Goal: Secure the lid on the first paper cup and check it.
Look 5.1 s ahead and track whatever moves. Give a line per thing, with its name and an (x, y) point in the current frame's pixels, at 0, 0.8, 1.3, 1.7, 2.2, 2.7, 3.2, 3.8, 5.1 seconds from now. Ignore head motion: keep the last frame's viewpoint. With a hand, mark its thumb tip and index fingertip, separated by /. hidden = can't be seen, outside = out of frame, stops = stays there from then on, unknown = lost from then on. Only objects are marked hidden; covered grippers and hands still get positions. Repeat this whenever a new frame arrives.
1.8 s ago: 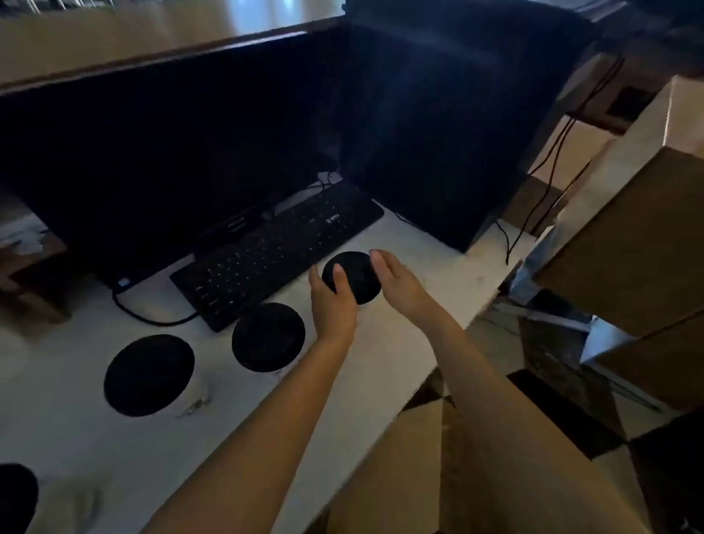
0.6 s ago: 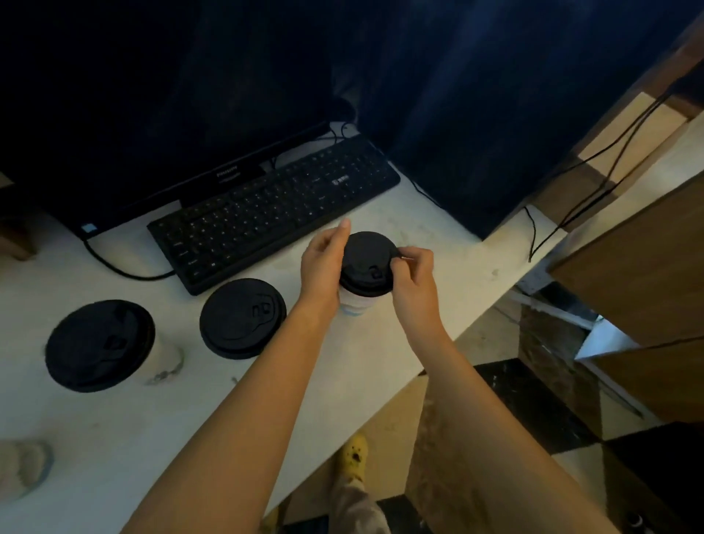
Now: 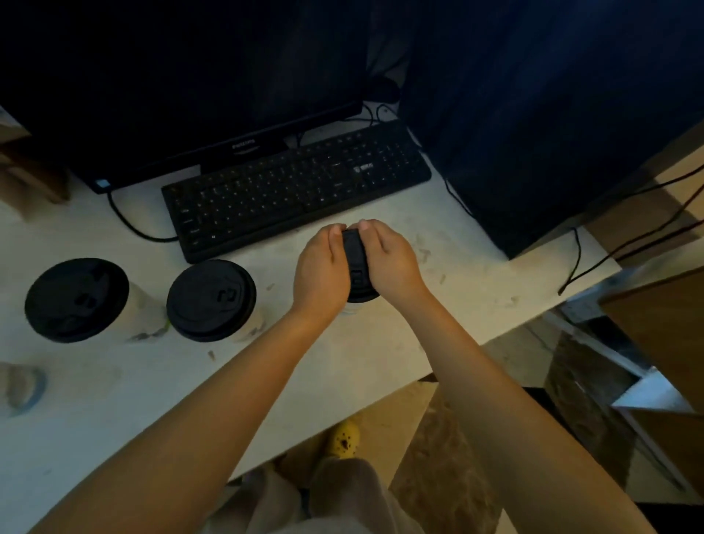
white paper cup with black lid: (356, 271) (353, 264) (357, 262) (349, 275) (357, 281) (353, 262) (345, 207) (356, 122) (350, 116)
left hand: (329, 225)/(345, 226) (346, 181)/(340, 209) (342, 216)/(349, 217) (365, 206)/(365, 193) (371, 222)/(359, 213) (391, 218)/(364, 187) (359, 180)/(347, 118) (297, 115)/outside (232, 32)/(307, 61)
right hand: (365, 221)/(347, 232) (391, 235)/(383, 223) (370, 227)/(353, 220) (378, 282)/(372, 248) (328, 306)/(346, 253) (324, 290)/(356, 246) (390, 198)/(380, 195) (429, 102)/(420, 83) (402, 169)/(424, 47)

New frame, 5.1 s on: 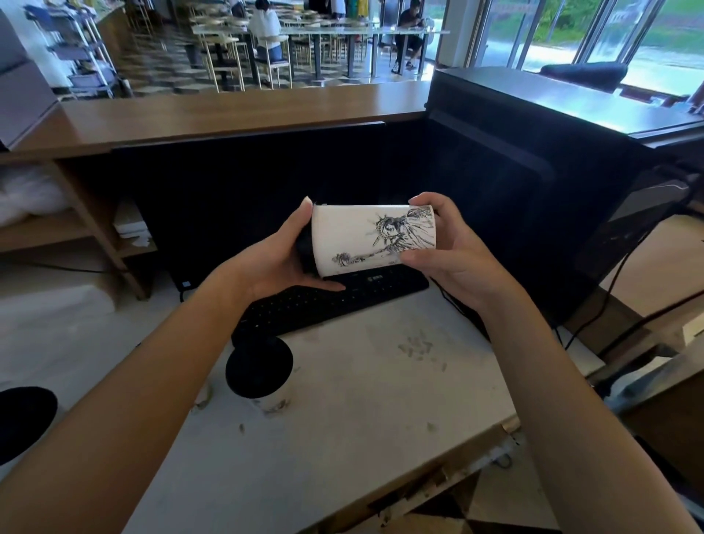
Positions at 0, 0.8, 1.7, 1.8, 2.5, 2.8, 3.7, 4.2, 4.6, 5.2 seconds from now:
white paper cup with black lid: (368, 238) (372, 239) (372, 205) (369, 191) (364, 178) (364, 180) (359, 182) (350, 170) (358, 168) (380, 176)
left hand: (316, 204)/(347, 214) (369, 262)/(355, 190) (366, 245)/(342, 208) (368, 236)/(341, 200) (370, 227)/(345, 191) (370, 229)/(344, 192) (320, 171)/(344, 181) (352, 150)/(348, 143) (373, 159)/(373, 131) (386, 177)/(378, 160)
right hand: (396, 263)/(405, 208) (414, 222)/(390, 231) (385, 180)/(386, 173) (374, 166)/(379, 157) (351, 166)/(372, 133) (354, 168)/(373, 135) (386, 199)/(399, 156) (378, 211)/(375, 185) (366, 184)/(363, 149) (379, 194)/(388, 158)

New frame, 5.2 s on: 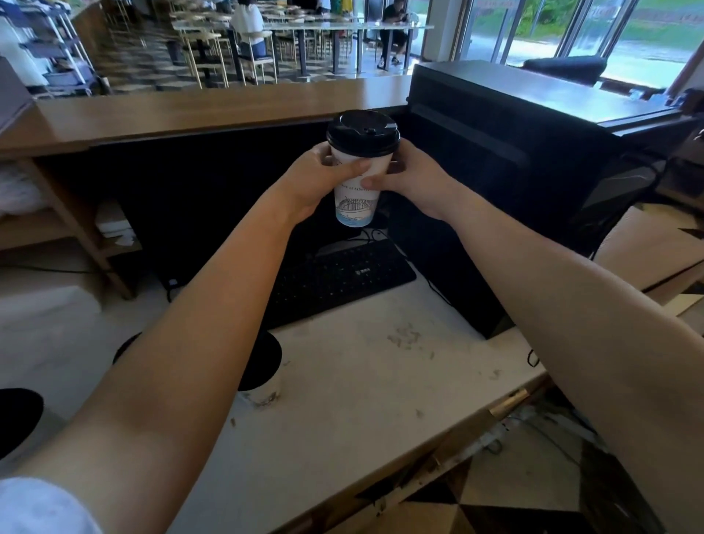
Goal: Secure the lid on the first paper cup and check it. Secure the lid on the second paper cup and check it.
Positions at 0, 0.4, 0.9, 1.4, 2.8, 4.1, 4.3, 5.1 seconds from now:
white paper cup with black lid: (360, 167) (364, 246) (357, 299) (342, 314) stops
white paper cup with black lid: (261, 367) (261, 367) (261, 367) (261, 367) (242, 361) stops
left hand: (367, 169)/(359, 152) (388, 257)/(366, 231) (377, 311)/(349, 286) (357, 328)/(332, 300) (243, 328)/(251, 325) (231, 324)/(247, 327) (232, 330)/(248, 326) (263, 308)/(260, 315)
right hand: (361, 185)/(369, 150) (366, 267)/(373, 228) (361, 322)/(368, 283) (348, 339)/(352, 297) (256, 329)/(251, 331) (264, 323)/(257, 323) (257, 325)/(249, 331) (285, 336)/(283, 331)

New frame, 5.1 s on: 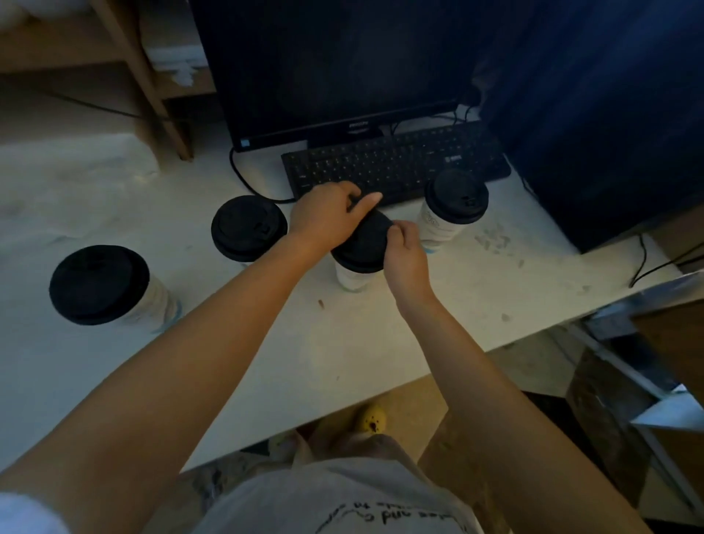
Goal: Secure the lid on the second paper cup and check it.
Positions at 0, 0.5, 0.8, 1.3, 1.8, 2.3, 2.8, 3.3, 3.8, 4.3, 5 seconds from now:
white paper cup with black lid: (360, 249) (367, 255) (366, 253) (364, 263) (360, 252) (349, 249) (346, 255) (346, 259) (349, 257) (381, 212) (404, 67)
left hand: (375, 189)/(358, 197) (370, 204)/(365, 203) (376, 207)/(363, 188) (407, 222)/(406, 195) (399, 197)/(385, 189) (393, 203)/(388, 183) (382, 210)/(377, 194) (380, 213)/(374, 204) (386, 213)/(380, 198) (433, 165)/(385, 103) (382, 84)/outside
right hand: (395, 225)/(386, 219) (386, 218)/(369, 219) (399, 241)/(381, 229) (350, 288)/(365, 248) (346, 284)/(365, 248) (346, 284)/(357, 240) (338, 285)/(349, 243) (336, 285)/(346, 238) (337, 284)/(347, 236) (367, 249)/(388, 193) outside/(433, 76)

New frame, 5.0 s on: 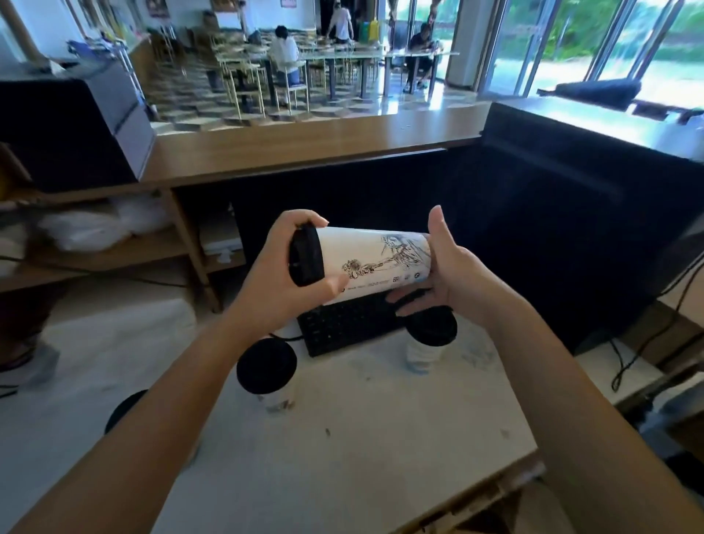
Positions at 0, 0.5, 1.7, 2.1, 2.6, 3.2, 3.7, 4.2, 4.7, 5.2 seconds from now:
white paper cup with black lid: (361, 262) (371, 258) (378, 237) (375, 239) (382, 228) (371, 180) (363, 172) (362, 181) (353, 181) (327, 163)
left hand: (345, 279)/(328, 226) (312, 210)/(323, 191) (324, 199)/(357, 213) (354, 250)/(338, 201) (375, 264)/(345, 206) (377, 226)/(359, 196) (371, 221)/(356, 198) (349, 217)/(380, 246) (331, 166)/(340, 171) (338, 150)/(336, 127)
right hand: (425, 209)/(381, 261) (412, 231)/(406, 225) (410, 238)/(414, 211) (417, 234)/(397, 229) (414, 215)/(396, 215) (365, 156)/(384, 152) (345, 150)/(374, 137) (359, 162)/(382, 156) (379, 218)/(394, 193) (344, 199)/(354, 170)

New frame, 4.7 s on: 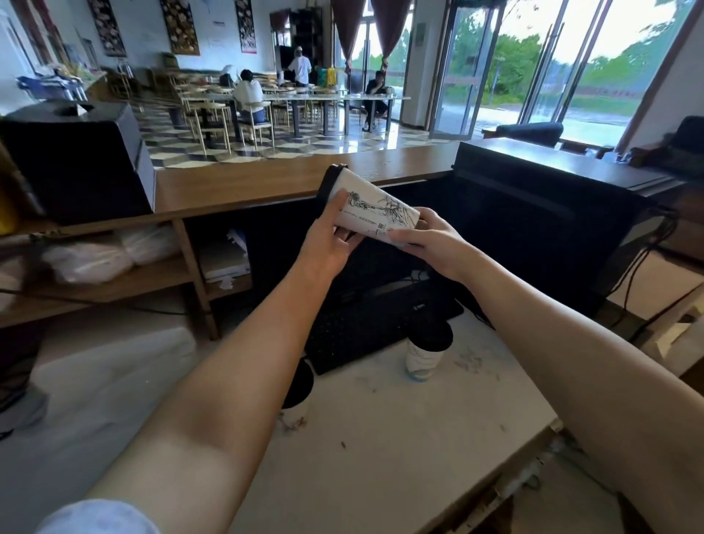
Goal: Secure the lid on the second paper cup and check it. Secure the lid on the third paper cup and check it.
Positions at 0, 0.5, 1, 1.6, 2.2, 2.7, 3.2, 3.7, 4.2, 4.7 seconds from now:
white paper cup with black lid: (366, 207) (347, 193) (383, 188) (454, 301) (467, 385) stops
left hand: (348, 195)/(354, 199) (360, 182)/(355, 163) (393, 185)/(393, 170) (479, 319)/(454, 290) (486, 405)/(458, 368) (485, 401)/(455, 366) (460, 409)/(434, 382) (396, 435)/(381, 423) (261, 432)/(263, 432) (265, 359)/(269, 354)
right hand: (390, 238)/(397, 217) (361, 222)/(365, 198) (383, 203)/(391, 176) (454, 326)/(463, 288) (469, 413)/(476, 370) (470, 411)/(475, 371) (468, 411)/(482, 390) (430, 444)/(444, 451) (327, 389)/(334, 400) (290, 354)/(287, 360)

